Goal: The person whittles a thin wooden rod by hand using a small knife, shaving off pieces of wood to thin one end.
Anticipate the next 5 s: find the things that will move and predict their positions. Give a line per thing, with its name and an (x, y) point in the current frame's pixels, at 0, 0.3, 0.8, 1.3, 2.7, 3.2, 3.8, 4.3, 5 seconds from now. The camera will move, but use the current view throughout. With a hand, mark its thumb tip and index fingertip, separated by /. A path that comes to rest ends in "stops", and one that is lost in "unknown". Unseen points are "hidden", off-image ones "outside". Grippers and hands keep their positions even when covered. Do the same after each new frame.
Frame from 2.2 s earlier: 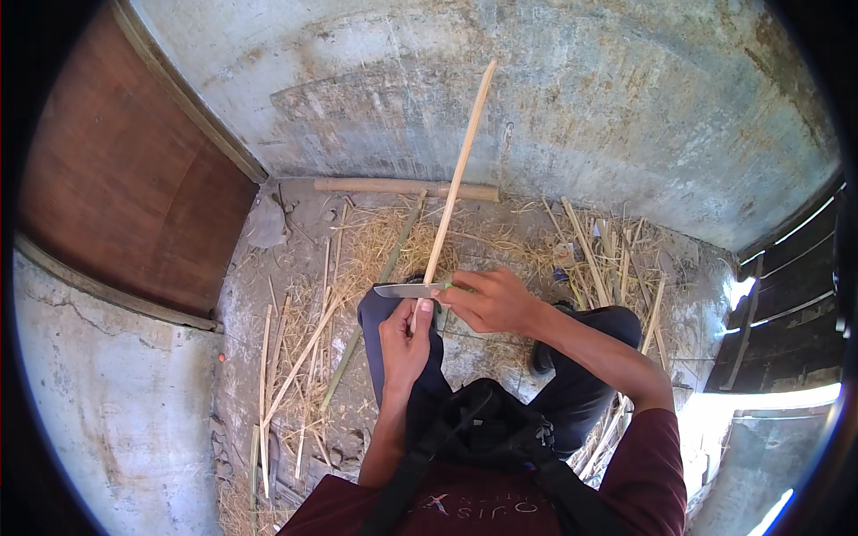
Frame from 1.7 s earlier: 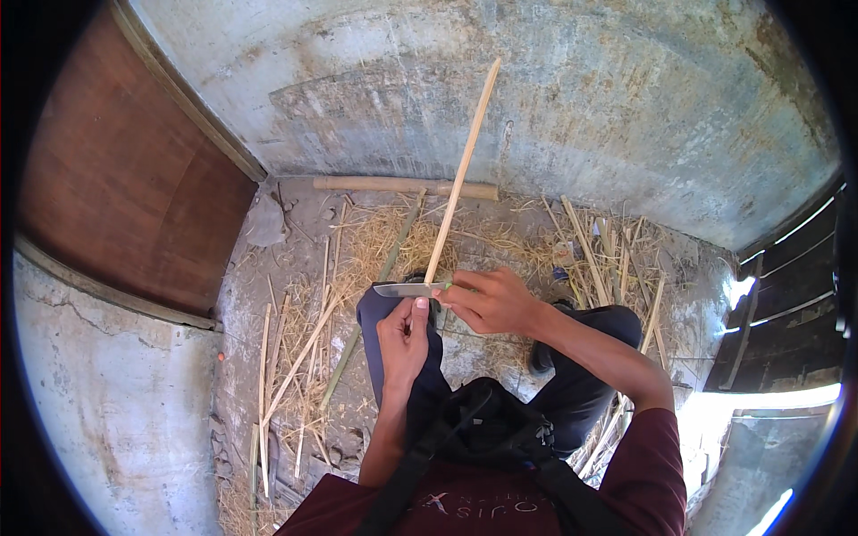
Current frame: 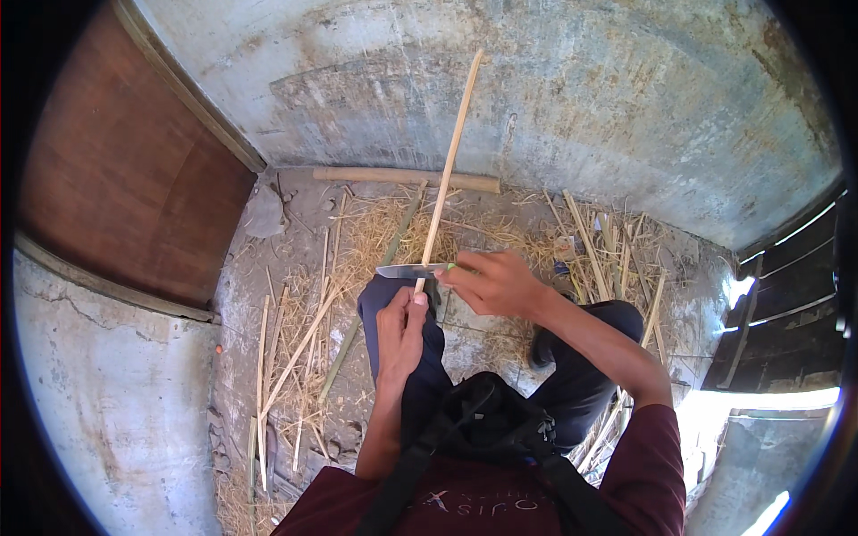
long pale wooden rod: (446, 176) (442, 179) (444, 182) (463, 187) (452, 228) (459, 242) (459, 251) (443, 250) (445, 207)
small green-handled knife: (436, 271) (440, 258) (444, 254) (467, 222) (471, 223) (518, 175) (526, 163) (554, 152) (566, 150)
left hand: (418, 296)/(422, 312) (418, 296)/(421, 314) (420, 294)/(420, 317) (426, 298)/(425, 316) (416, 330)/(410, 346) (414, 347)/(409, 359) (414, 355)/(407, 365) (403, 359)/(398, 372) (408, 324)/(408, 329)
right hand: (451, 289)/(440, 281) (454, 281)/(445, 271) (458, 273)/(451, 263) (481, 238)/(472, 228) (495, 221)/(490, 216) (528, 188)/(523, 183) (534, 181)/(530, 175) (562, 166)/(561, 158) (568, 166)/(575, 153)

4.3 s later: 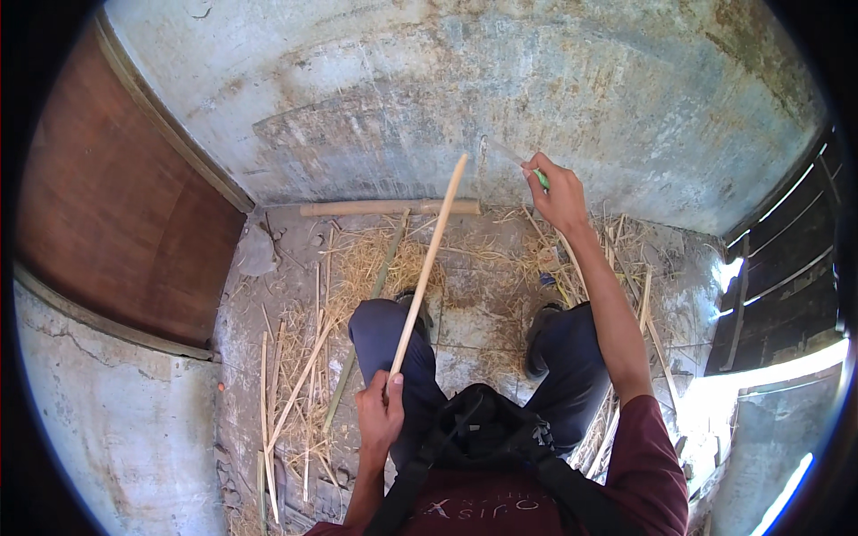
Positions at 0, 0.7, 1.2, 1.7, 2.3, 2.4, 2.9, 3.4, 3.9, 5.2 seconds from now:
long pale wooden rod: (426, 268) (424, 228) (433, 210) (434, 206) (427, 200) (427, 199) (421, 200) (417, 200) (421, 196) (425, 197)
small green-handled knife: (523, 165) (532, 161) (448, 242) (430, 279) (422, 286) (422, 291) (417, 303) stops
left hand: (398, 374)/(395, 386) (400, 339)/(400, 344) (422, 313)/(423, 321) (416, 311)/(425, 326) (409, 309)/(422, 327) (408, 309)/(422, 327) (402, 310)/(421, 327) stops
right hand: (531, 177)/(530, 170) (534, 176)/(540, 163) (459, 253)/(460, 234) (441, 292)/(435, 269) (437, 300)/(422, 283) (435, 304)/(420, 287) (430, 318)/(417, 305) stops

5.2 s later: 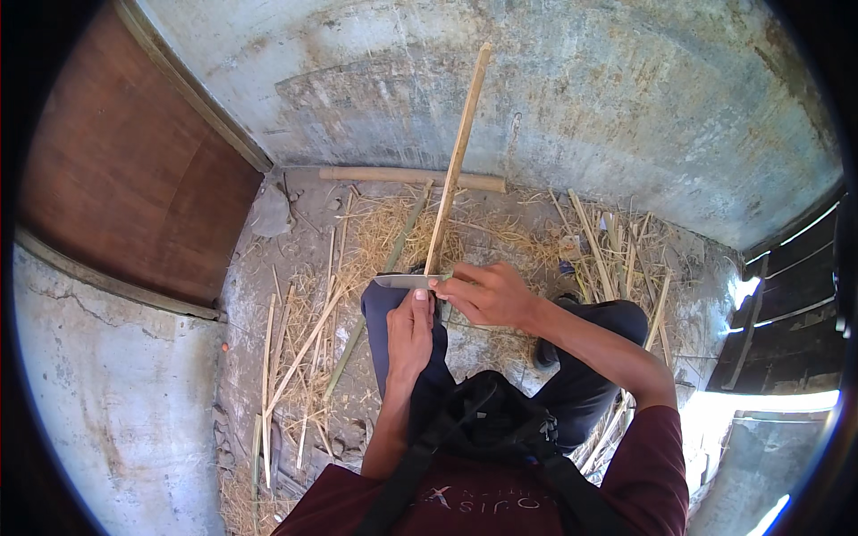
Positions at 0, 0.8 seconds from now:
right hand: (446, 297)/(436, 286) (450, 279)/(442, 266)

